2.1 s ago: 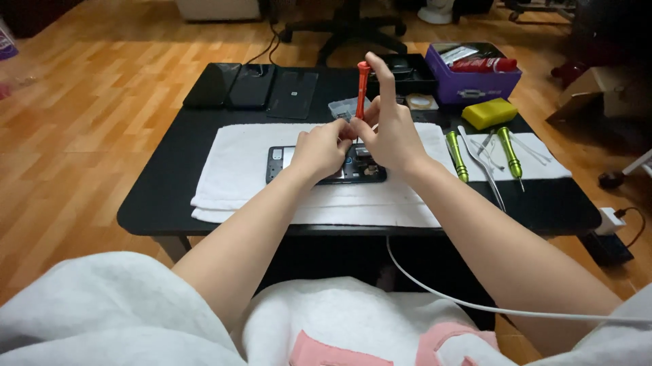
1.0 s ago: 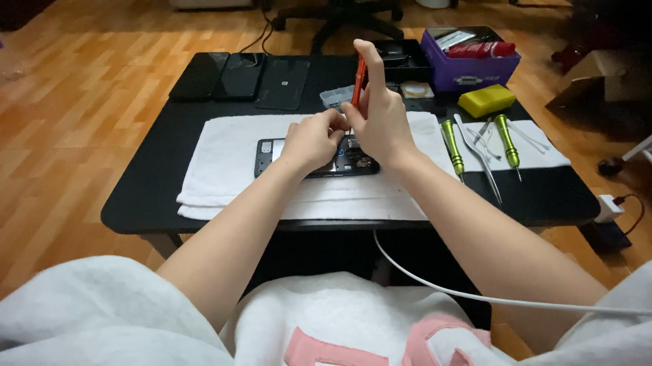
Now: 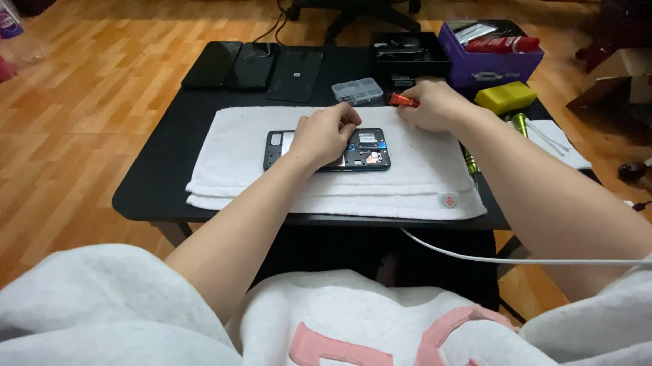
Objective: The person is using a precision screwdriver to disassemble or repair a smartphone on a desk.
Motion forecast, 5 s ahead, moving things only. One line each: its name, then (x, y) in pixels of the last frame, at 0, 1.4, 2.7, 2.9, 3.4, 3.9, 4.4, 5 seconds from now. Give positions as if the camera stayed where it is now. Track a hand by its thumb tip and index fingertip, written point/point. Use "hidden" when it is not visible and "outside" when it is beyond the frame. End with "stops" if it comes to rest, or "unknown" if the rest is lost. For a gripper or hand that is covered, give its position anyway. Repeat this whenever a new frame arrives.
red precision screwdriver: (412, 102) (443, 93) (402, 151) (393, 148) (389, 150) (388, 150) (390, 141) (390, 136)
right hand: (403, 115)/(396, 104) (438, 105)/(435, 90) (381, 159)/(380, 142) (379, 165)/(378, 146) (381, 160)/(377, 145) (382, 159)/(374, 144) (378, 157)/(368, 136) (375, 148)/(375, 137)

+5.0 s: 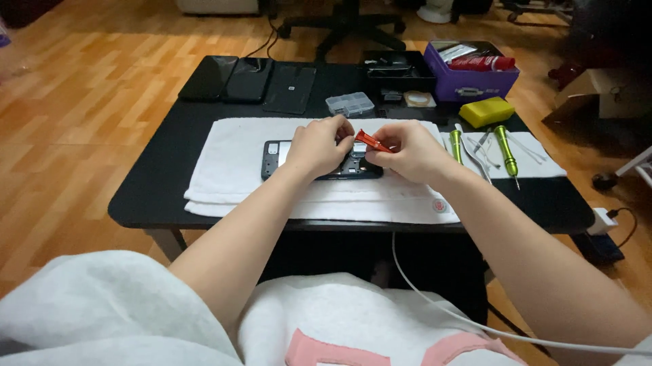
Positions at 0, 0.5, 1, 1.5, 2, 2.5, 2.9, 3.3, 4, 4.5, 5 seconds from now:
red precision screwdriver: (381, 147) (381, 145) (378, 146) (374, 149) (380, 157) (383, 153) (382, 151) (384, 149) (424, 141) (448, 136) (437, 138)
left hand: (351, 138)/(351, 134) (350, 138)/(351, 133) (350, 139)/(352, 134) (350, 139)/(351, 134) (352, 138)/(352, 134) (340, 113)/(343, 111) (340, 116)/(344, 108) (336, 117)/(342, 108) (332, 117)/(338, 107) (334, 117)/(342, 110) (332, 119)/(341, 116)
right hand: (367, 159)/(366, 148) (370, 159)/(367, 151) (370, 160)/(364, 155) (371, 160)/(368, 154) (373, 168)/(372, 164) (378, 165)/(374, 164) (374, 163)/(370, 164) (378, 162)/(373, 161) (409, 134)/(405, 134) (451, 116)/(439, 119) (443, 115)/(421, 115)

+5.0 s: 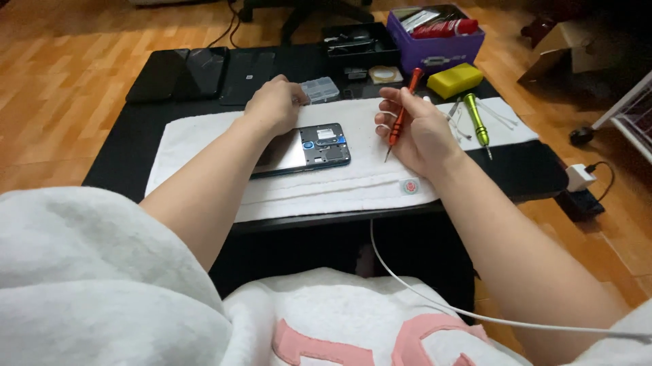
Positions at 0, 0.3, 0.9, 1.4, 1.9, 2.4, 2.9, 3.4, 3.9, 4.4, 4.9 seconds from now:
left hand: (293, 106)/(302, 101) (294, 109)/(303, 105) (291, 109)/(301, 110) (291, 106)/(300, 105) (292, 105)/(298, 103) (289, 109)/(295, 96) (287, 109)/(294, 92) (294, 111)/(304, 87) stops
right hand: (404, 89)/(382, 91) (405, 88)/(382, 90) (403, 91)/(384, 89) (402, 90)/(384, 88) (404, 88)/(389, 89) (403, 89)/(389, 90) (403, 89)/(388, 89) (403, 91)/(388, 91) (403, 91)/(389, 91) (402, 90)/(385, 90) (382, 91)/(370, 100)

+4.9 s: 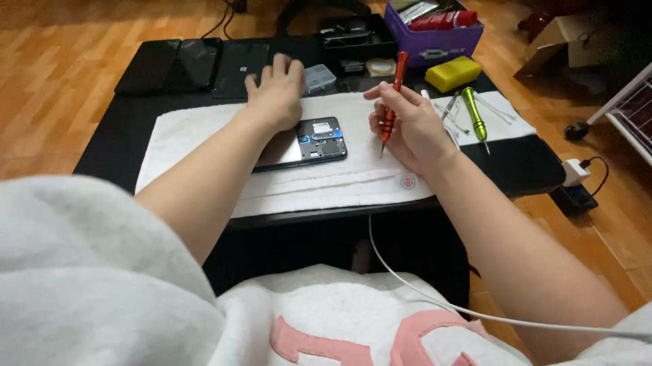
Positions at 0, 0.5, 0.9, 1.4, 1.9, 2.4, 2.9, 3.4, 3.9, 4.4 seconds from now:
red precision screwdriver: (392, 104) (381, 99) (390, 95) (357, 96) (365, 88) (361, 91) (369, 87) (376, 95) (395, 70) (380, 83)
left hand: (287, 101)/(303, 79) (304, 102)/(307, 104) (312, 119)/(314, 108) (326, 116)/(312, 61) (332, 115)/(301, 62) (333, 114)/(311, 80) (332, 125)/(332, 89) (334, 131)/(330, 88) (326, 124)/(327, 87) (327, 126)/(328, 88)
right hand: (380, 85)/(368, 95) (362, 95)/(351, 120) (381, 78)/(353, 98) (323, 113)/(314, 110) (329, 113)/(329, 120) (333, 120)/(335, 115) (331, 127)/(332, 117) (330, 130)/(333, 122) (382, 61)/(347, 74) (356, 76)/(354, 101)

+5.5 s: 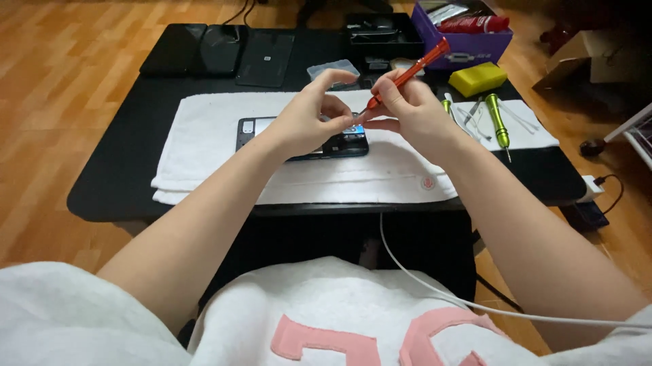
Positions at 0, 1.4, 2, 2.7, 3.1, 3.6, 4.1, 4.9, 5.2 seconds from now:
red precision screwdriver: (401, 79) (370, 80) (370, 82) (361, 79) stops
left hand: (350, 126)/(356, 79) (349, 131)/(364, 96) (348, 135)/(362, 97) (349, 133)/(342, 97) (348, 133)/(345, 103) stops
right hand: (380, 76)/(372, 90) (354, 103)/(356, 107) (355, 107)/(353, 104) (358, 100)/(359, 23) (339, 101)/(360, 28) (342, 104)/(363, 27) (342, 105)/(360, 27) (365, 101)/(367, 30) (342, 103)/(365, 27)

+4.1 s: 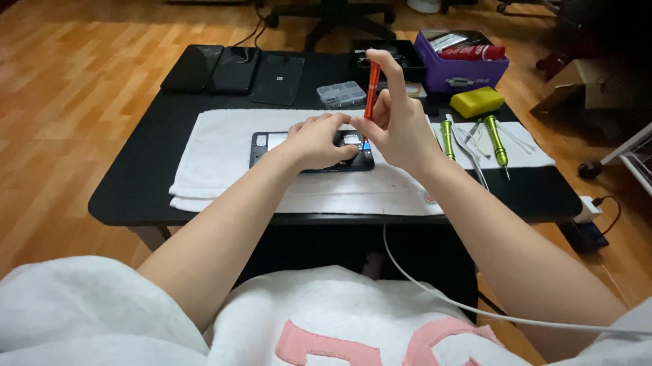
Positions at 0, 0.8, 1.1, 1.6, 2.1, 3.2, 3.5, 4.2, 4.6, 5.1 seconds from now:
red precision screwdriver: (371, 99) (374, 100) (372, 99) (376, 100) (373, 98) (369, 98) (376, 99) (378, 98) (390, 87) (378, 86)
left hand: (357, 147)/(352, 121) (356, 147)/(352, 120) (356, 149)/(354, 122) (354, 151)/(353, 124) (354, 151)/(353, 124) (357, 152)/(351, 128) (359, 149)/(347, 136) (357, 151)/(336, 129) stops
right hand: (352, 122)/(371, 54) (373, 119)/(377, 56) (352, 121)/(375, 53) (358, 123)/(381, 54) (356, 125)/(375, 55) (363, 117)/(367, 55) (366, 124)/(379, 54) (371, 119)/(384, 55) (369, 99)/(402, 42) (360, 101)/(389, 43)

